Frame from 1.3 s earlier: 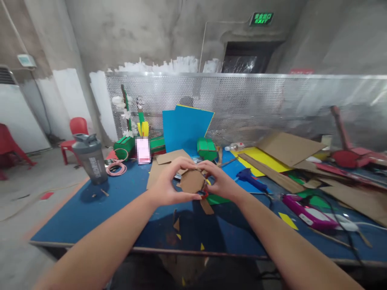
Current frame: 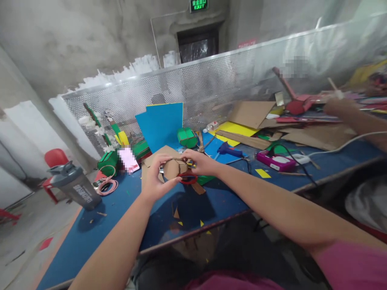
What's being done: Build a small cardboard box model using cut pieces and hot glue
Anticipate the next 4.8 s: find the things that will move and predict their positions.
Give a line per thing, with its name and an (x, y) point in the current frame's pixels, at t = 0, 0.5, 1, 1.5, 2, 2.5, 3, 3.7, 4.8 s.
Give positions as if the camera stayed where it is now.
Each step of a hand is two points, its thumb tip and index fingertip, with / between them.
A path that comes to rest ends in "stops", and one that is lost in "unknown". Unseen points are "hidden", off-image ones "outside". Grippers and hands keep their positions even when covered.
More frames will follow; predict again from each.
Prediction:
brown cardboard polygonal tube: (176, 169) (176, 160) (176, 165) (177, 167) (178, 165) (179, 164) stops
left hand: (182, 179)/(171, 160) (166, 170)/(161, 156) (166, 173)/(163, 161) (168, 174)/(165, 162) (169, 175)/(165, 164) (173, 178)/(166, 167) (168, 176)/(162, 163) (170, 180)/(162, 165) (174, 180)/(158, 161)
right hand: (182, 174)/(180, 164) (187, 168)/(186, 156) (180, 174)/(181, 157) (178, 177)/(179, 160) (181, 174)/(183, 158) (185, 169)/(186, 156) (191, 160)/(190, 150) (192, 163)/(192, 153) (195, 161)/(189, 152)

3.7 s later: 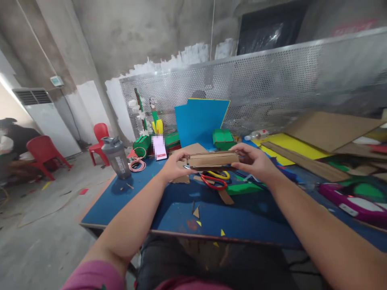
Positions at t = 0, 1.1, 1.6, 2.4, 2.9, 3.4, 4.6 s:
left hand: (197, 173)/(192, 157) (205, 174)/(193, 152) (196, 163)/(189, 151) (194, 162)/(189, 152) stops
right hand: (228, 164)/(229, 153) (232, 163)/(225, 152) (227, 159)/(226, 150) (223, 160)/(223, 154) (224, 159)/(224, 153) stops

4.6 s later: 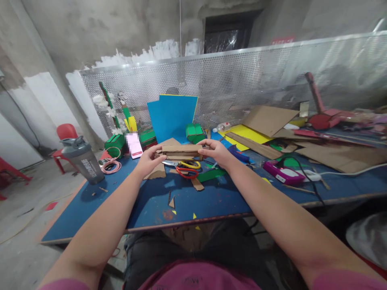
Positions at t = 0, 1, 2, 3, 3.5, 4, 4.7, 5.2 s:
brown cardboard polygonal tube: (181, 152) (181, 152) (182, 152) (182, 151) (182, 148) (180, 150) (186, 161) (187, 153)
left hand: (167, 156)/(166, 148) (166, 156)/(166, 147) (167, 156)/(166, 147) (168, 156)/(166, 146) (167, 156)/(166, 141) (166, 154)/(164, 143) (174, 167)/(172, 155) (171, 163)/(169, 152)
right hand: (195, 151)/(197, 147) (195, 151)/(196, 146) (195, 152)/(196, 146) (195, 152)/(197, 145) (195, 154)/(198, 143) (194, 155)/(196, 144) (184, 170)/(187, 154) (192, 162)/(194, 147)

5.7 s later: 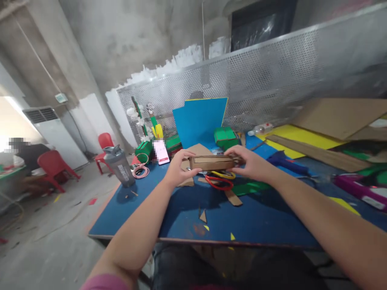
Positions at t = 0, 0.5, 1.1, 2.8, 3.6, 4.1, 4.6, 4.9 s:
brown cardboard polygonal tube: (212, 163) (211, 165) (205, 165) hidden (208, 177) (209, 175) (204, 169) (201, 174)
left hand: (202, 168)/(195, 157) (207, 171)/(197, 159) (205, 171)/(197, 159) (191, 164)/(184, 148) (198, 177)/(199, 165) (202, 184)/(203, 172) (208, 180)/(200, 157) (206, 180)/(203, 157)
right hand: (225, 167)/(224, 156) (228, 171)/(221, 162) (223, 168)/(217, 160) unknown

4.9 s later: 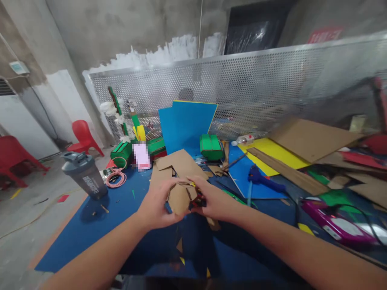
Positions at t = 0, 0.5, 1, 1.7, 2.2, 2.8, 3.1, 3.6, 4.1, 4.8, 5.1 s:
brown cardboard polygonal tube: (182, 198) (189, 198) (181, 197) (179, 196) (178, 196) (183, 182) (184, 185) (186, 186) (187, 189) stops
left hand: (187, 210)/(185, 181) (178, 210)/(190, 184) (186, 216)/(180, 181) (185, 219)/(176, 183) (180, 215)/(173, 182) (166, 188)/(167, 175) (166, 190)/(170, 176) (172, 191)/(171, 176) (175, 197)/(174, 180) stops
right hand: (190, 210)/(181, 181) (190, 202)/(183, 189) (193, 197)/(186, 186) (190, 199)/(185, 188) (191, 199)/(187, 186) (193, 194)/(195, 175) (191, 199)/(192, 178) (192, 196)/(192, 177) (194, 197)/(192, 180) stops

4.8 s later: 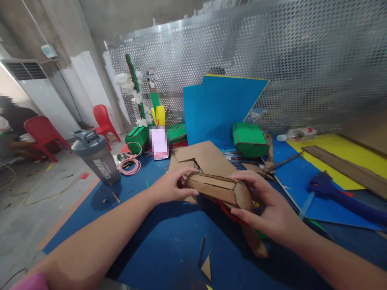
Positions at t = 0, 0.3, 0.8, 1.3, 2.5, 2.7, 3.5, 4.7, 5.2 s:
right hand: (227, 204)/(228, 182) (228, 203)/(227, 181) (229, 202)/(228, 180) (228, 203)/(227, 180) (226, 211)/(225, 187) (227, 206)/(227, 179) (223, 213)/(228, 183) (228, 204)/(225, 181) (226, 204)/(223, 181)

